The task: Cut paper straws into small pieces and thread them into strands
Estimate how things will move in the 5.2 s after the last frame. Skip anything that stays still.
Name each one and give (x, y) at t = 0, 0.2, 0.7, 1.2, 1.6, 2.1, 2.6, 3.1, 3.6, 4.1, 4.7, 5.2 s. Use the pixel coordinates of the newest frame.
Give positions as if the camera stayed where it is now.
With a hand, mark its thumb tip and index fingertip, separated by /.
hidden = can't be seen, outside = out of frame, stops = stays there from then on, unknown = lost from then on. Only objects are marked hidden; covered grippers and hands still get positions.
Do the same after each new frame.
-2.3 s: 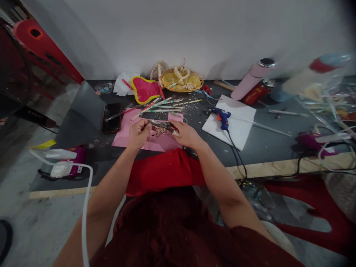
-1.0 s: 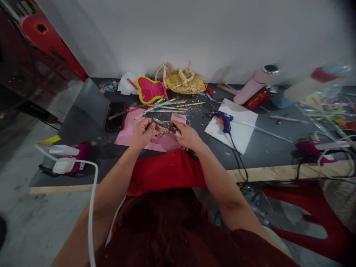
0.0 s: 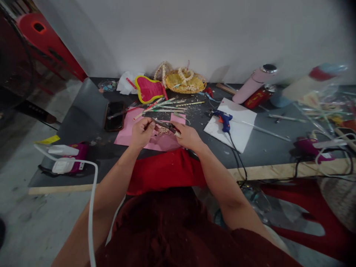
red-handled cutting shears: (169, 126) (169, 126) (168, 125) (169, 126) (169, 127) (170, 125) (169, 126) (169, 124) (170, 126) (176, 119) (186, 121) (186, 121)
left hand: (155, 123)/(157, 127) (155, 123)/(157, 127) (154, 122)/(156, 126) (154, 122)/(156, 125) (155, 122)/(156, 126) (154, 123)/(158, 128) (155, 123)/(158, 129) (155, 123)/(158, 126) (156, 123)/(158, 128) (151, 118)/(153, 122) (163, 131)/(164, 129) (164, 134)/(167, 133)
right hand: (176, 134)/(170, 122) (176, 134)/(170, 123) (173, 133)/(170, 122) (173, 133)/(170, 122) (175, 133)/(170, 122) (177, 133)/(171, 120) (176, 133)/(170, 122) (177, 133)/(171, 120) (177, 133)/(171, 123) (179, 128)/(179, 114) (178, 122)/(176, 123) (169, 128)/(170, 139)

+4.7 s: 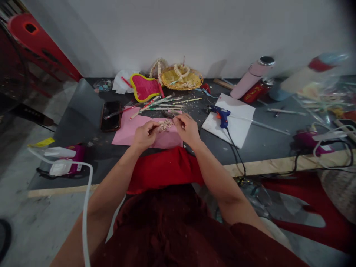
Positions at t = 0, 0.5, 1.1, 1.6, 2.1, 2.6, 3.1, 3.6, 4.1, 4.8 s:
right hand: (174, 120)/(172, 120) (165, 126)/(167, 137) (167, 126)/(166, 134) (172, 128)/(168, 126) (174, 128)/(167, 125) (170, 131)/(166, 130) (171, 125)/(168, 125) (167, 128)/(165, 128) (166, 128)/(164, 124) (167, 127)/(165, 128)

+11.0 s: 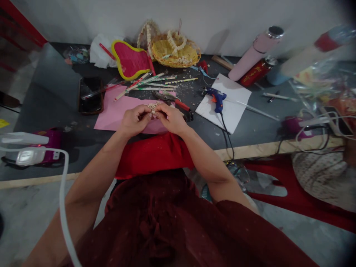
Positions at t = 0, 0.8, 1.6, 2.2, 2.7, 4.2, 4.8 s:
red-handled cutting shears: (174, 101) (174, 101) (174, 101) (174, 101) (174, 101) (172, 85) (157, 102)
short paper straw piece: hidden hidden hidden hidden hidden (139, 99) (131, 93)
left hand: (151, 116)/(153, 115) (152, 115)/(154, 114) (150, 116)/(153, 115) (150, 115)/(153, 114) (149, 113)/(150, 111) (141, 100)/(142, 102) (132, 94)/(135, 96)
right hand: (156, 114)/(155, 115) (156, 113)/(155, 115) (156, 114)/(155, 115) (157, 113)/(154, 114) (165, 109)/(161, 108) (170, 104)/(166, 95) (166, 114)/(160, 106)

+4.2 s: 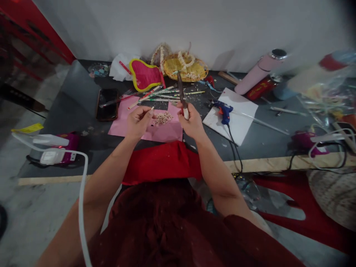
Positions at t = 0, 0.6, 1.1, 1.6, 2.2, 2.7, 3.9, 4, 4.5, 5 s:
red-handled cutting shears: (182, 98) (167, 113) (165, 113) (165, 113) (167, 114) stops
short paper straw piece: (152, 109) (145, 104) (146, 107) (148, 108) (150, 109) stops
left hand: (153, 111)/(154, 112) (146, 105)/(148, 107) (149, 108)/(151, 111) unknown
right hand: (179, 114)/(176, 106) (175, 124)/(169, 116) (173, 124)/(168, 117) (174, 125)/(169, 112) (177, 125)/(170, 111) (178, 125)/(170, 109) (177, 125)/(170, 111) stops

